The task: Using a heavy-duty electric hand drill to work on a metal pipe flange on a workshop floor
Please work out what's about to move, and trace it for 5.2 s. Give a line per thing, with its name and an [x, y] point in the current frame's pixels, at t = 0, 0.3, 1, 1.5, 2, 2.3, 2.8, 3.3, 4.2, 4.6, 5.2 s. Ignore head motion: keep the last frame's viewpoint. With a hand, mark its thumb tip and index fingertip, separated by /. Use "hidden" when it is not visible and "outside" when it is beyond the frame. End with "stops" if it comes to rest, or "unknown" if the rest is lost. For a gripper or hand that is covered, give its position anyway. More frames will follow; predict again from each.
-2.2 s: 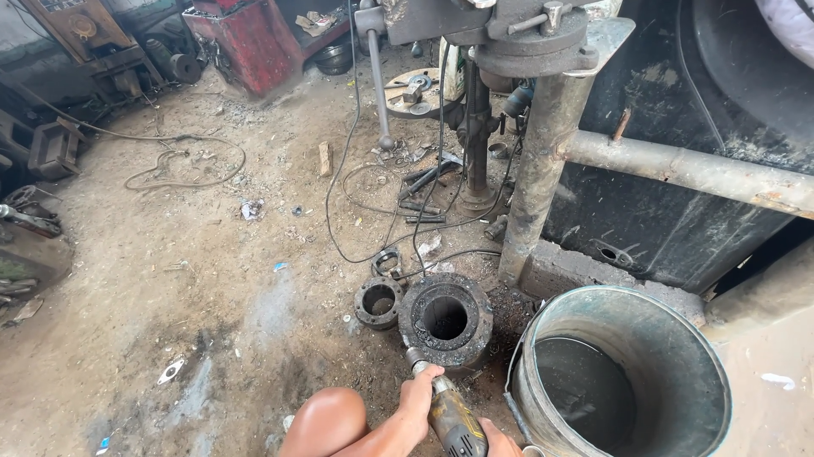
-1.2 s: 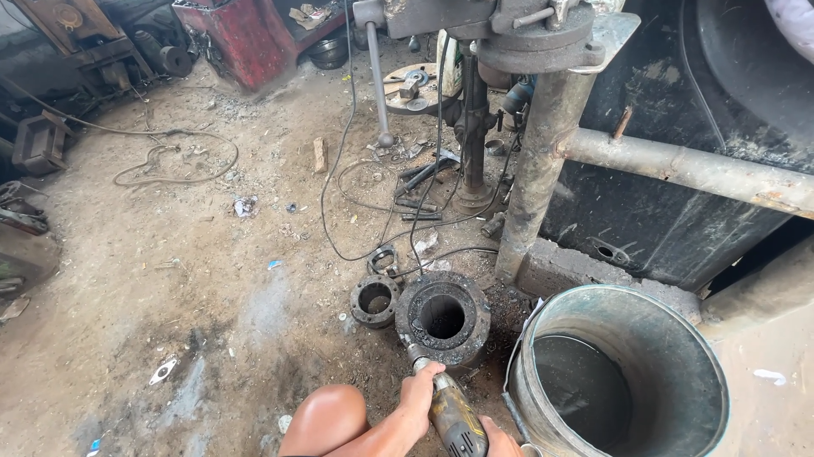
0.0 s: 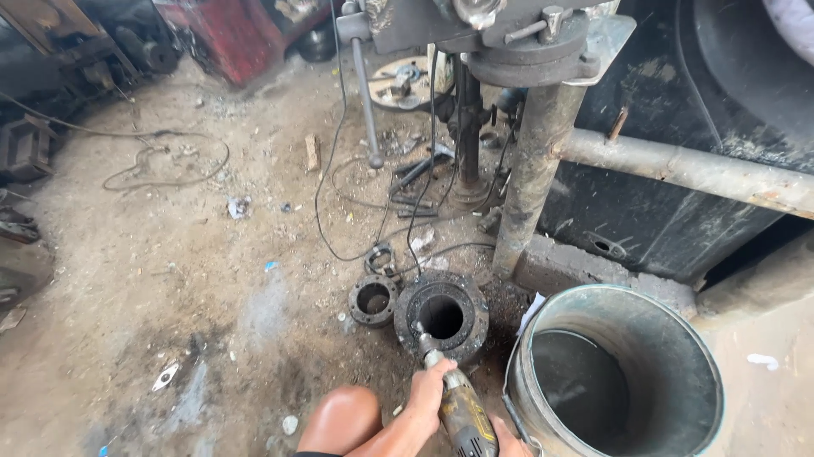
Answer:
yellow and gray electric drill: [459, 406] outside outside outside [741, 418] [752, 416] [732, 428] [725, 445] outside outside [726, 453]
left hand: [455, 363]/[452, 373] [469, 406]/[458, 397] outside/[688, 419] [752, 275]/[689, 281] [743, 229]/[687, 238] [740, 227]/[690, 231] [730, 215]/[681, 221] [731, 190]/[682, 206] [707, 189]/[646, 217] [704, 194]/[645, 221] [704, 160]/[642, 200]
right hand: [467, 440]/[485, 408] outside unknown

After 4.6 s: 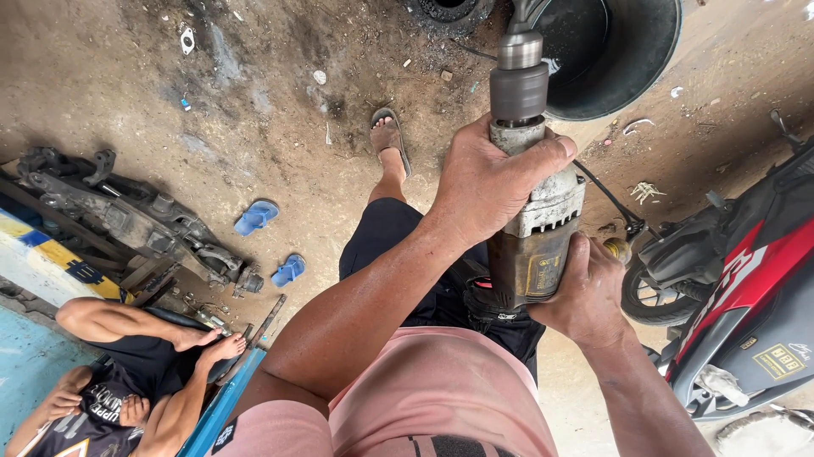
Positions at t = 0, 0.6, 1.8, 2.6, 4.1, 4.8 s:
right hand: [525, 280]/[566, 246] [535, 281]/[563, 244] [529, 279]/[556, 246] [540, 275]/[571, 234] [547, 271]/[574, 242] [528, 285]/[553, 248]

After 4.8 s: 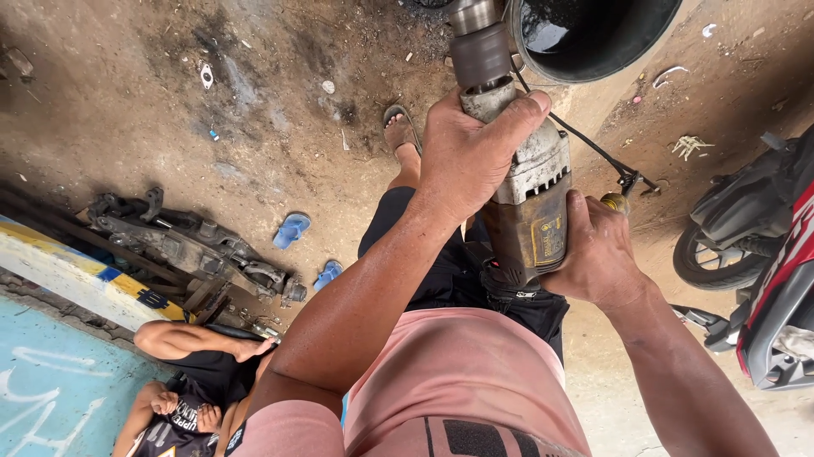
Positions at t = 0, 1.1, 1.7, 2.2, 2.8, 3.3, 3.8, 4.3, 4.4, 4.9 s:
yellow and gray electric drill: [527, 175] [541, 176] [529, 173] [531, 176] [536, 176] [532, 178] [542, 174] [523, 208] [531, 201] [533, 190]
left hand: [552, 100]/[533, 105] [552, 96]/[543, 106] [544, 97]/[530, 104] [546, 102]/[535, 94] [544, 102]/[535, 105] [540, 102]/[522, 112] [550, 99]/[537, 108] [538, 147]/[530, 143] [556, 146]/[545, 135] [547, 128]/[539, 121]
right hand: [545, 257]/[566, 215] [548, 247]/[582, 211] [531, 246]/[566, 206] [540, 265]/[569, 216] [553, 259]/[580, 217] [546, 263]/[575, 220] [554, 250]/[585, 213] [539, 267]/[558, 227] [546, 262]/[567, 222] [542, 261]/[573, 219]

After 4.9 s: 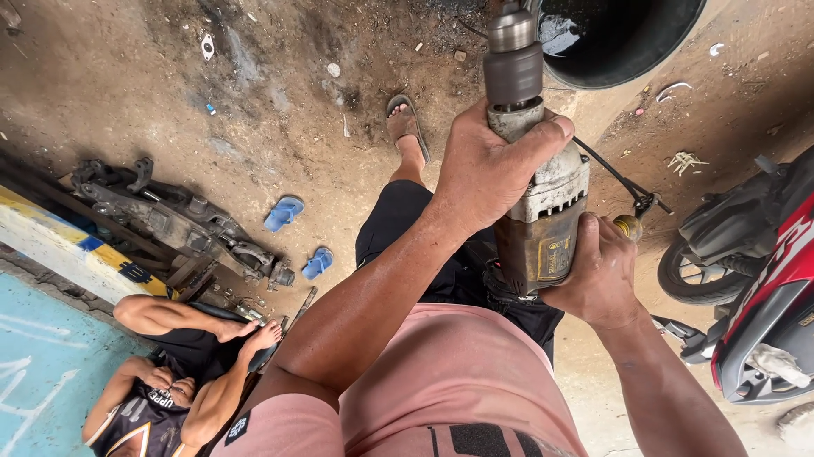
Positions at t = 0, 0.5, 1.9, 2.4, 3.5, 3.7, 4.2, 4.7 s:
yellow and gray electric drill: [542, 194] [553, 185] stops
left hand: [567, 132]/[558, 124] [574, 106]/[549, 121] [566, 104]/[565, 102] [566, 106]/[567, 97] [561, 105]/[559, 103] [563, 103]/[561, 102] [560, 104]/[555, 109] [564, 105]/[557, 103]
right hand: [540, 266]/[577, 226] [558, 266]/[590, 230] [558, 265]/[578, 209] [555, 266]/[576, 208] [554, 260]/[572, 213] [557, 262]/[574, 210] stops

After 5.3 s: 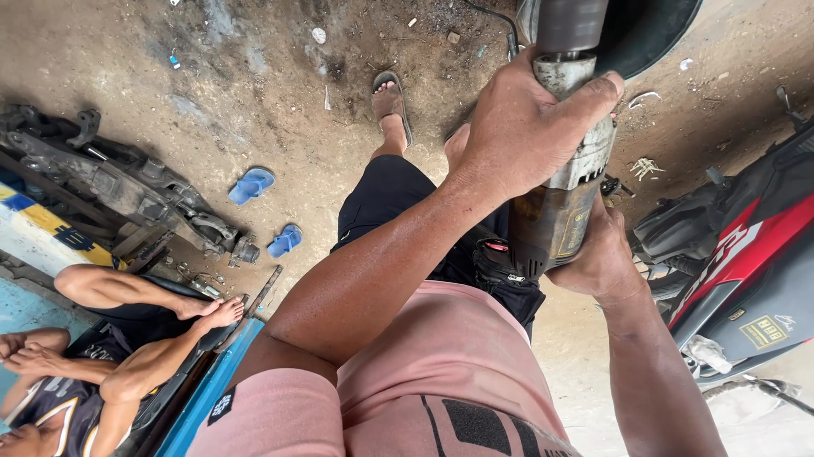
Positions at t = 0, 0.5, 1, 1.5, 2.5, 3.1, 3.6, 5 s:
yellow and gray electric drill: [565, 170] [563, 166] [549, 166] [561, 159] [545, 160] [561, 159] [530, 195] [366, 204]
left hand: [611, 83]/[603, 91] [609, 84]/[599, 77] [597, 89]/[582, 88] [612, 81]/[586, 91] [595, 87]/[573, 90] [610, 83]/[586, 92] [565, 144]/[548, 137] [351, 154]/[352, 165]
right hand: [552, 247]/[569, 199] [552, 244]/[571, 197] [522, 249]/[555, 191] [550, 247]/[569, 196] [527, 244]/[552, 205] [552, 241]/[572, 195] [527, 282]/[554, 194] [406, 263]/[414, 214]

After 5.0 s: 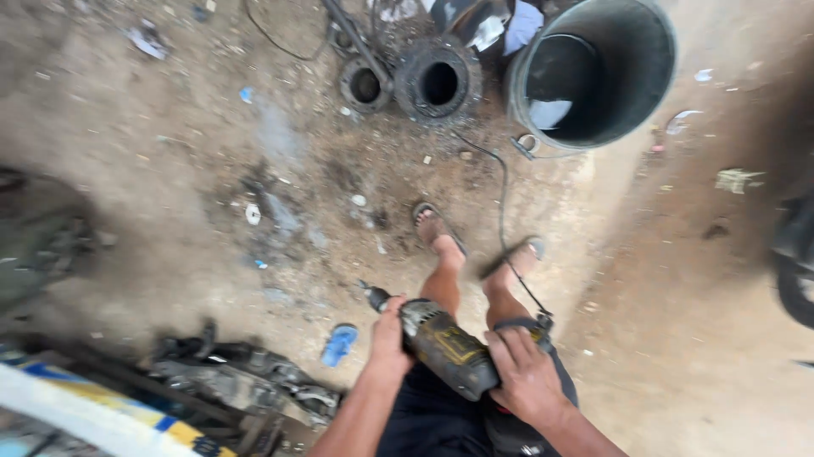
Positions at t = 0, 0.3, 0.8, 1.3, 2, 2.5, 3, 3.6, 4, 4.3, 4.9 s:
yellow and gray electric drill: [435, 338] [458, 291] [442, 239] [441, 234] [442, 231] [443, 229] [441, 227] [440, 228] [436, 230] [440, 230] [484, 304]
left hand: [406, 293]/[410, 303] [435, 261]/[434, 267] [423, 217]/[425, 227] [426, 211]/[426, 220] [428, 210]/[426, 221] [428, 208]/[423, 219] [428, 205]/[425, 217] [425, 206]/[422, 218] [421, 209]/[420, 220] [421, 211]/[421, 219] [466, 269]/[456, 257]
right hand: [500, 390]/[487, 334] [511, 319]/[505, 291] [474, 254]/[481, 245] [469, 258]/[474, 232] [465, 251]/[474, 235] [463, 246]/[473, 229] [461, 248]/[474, 226] [456, 250]/[469, 227] [457, 246]/[470, 226] [460, 232]/[475, 242] [499, 393]/[511, 304]

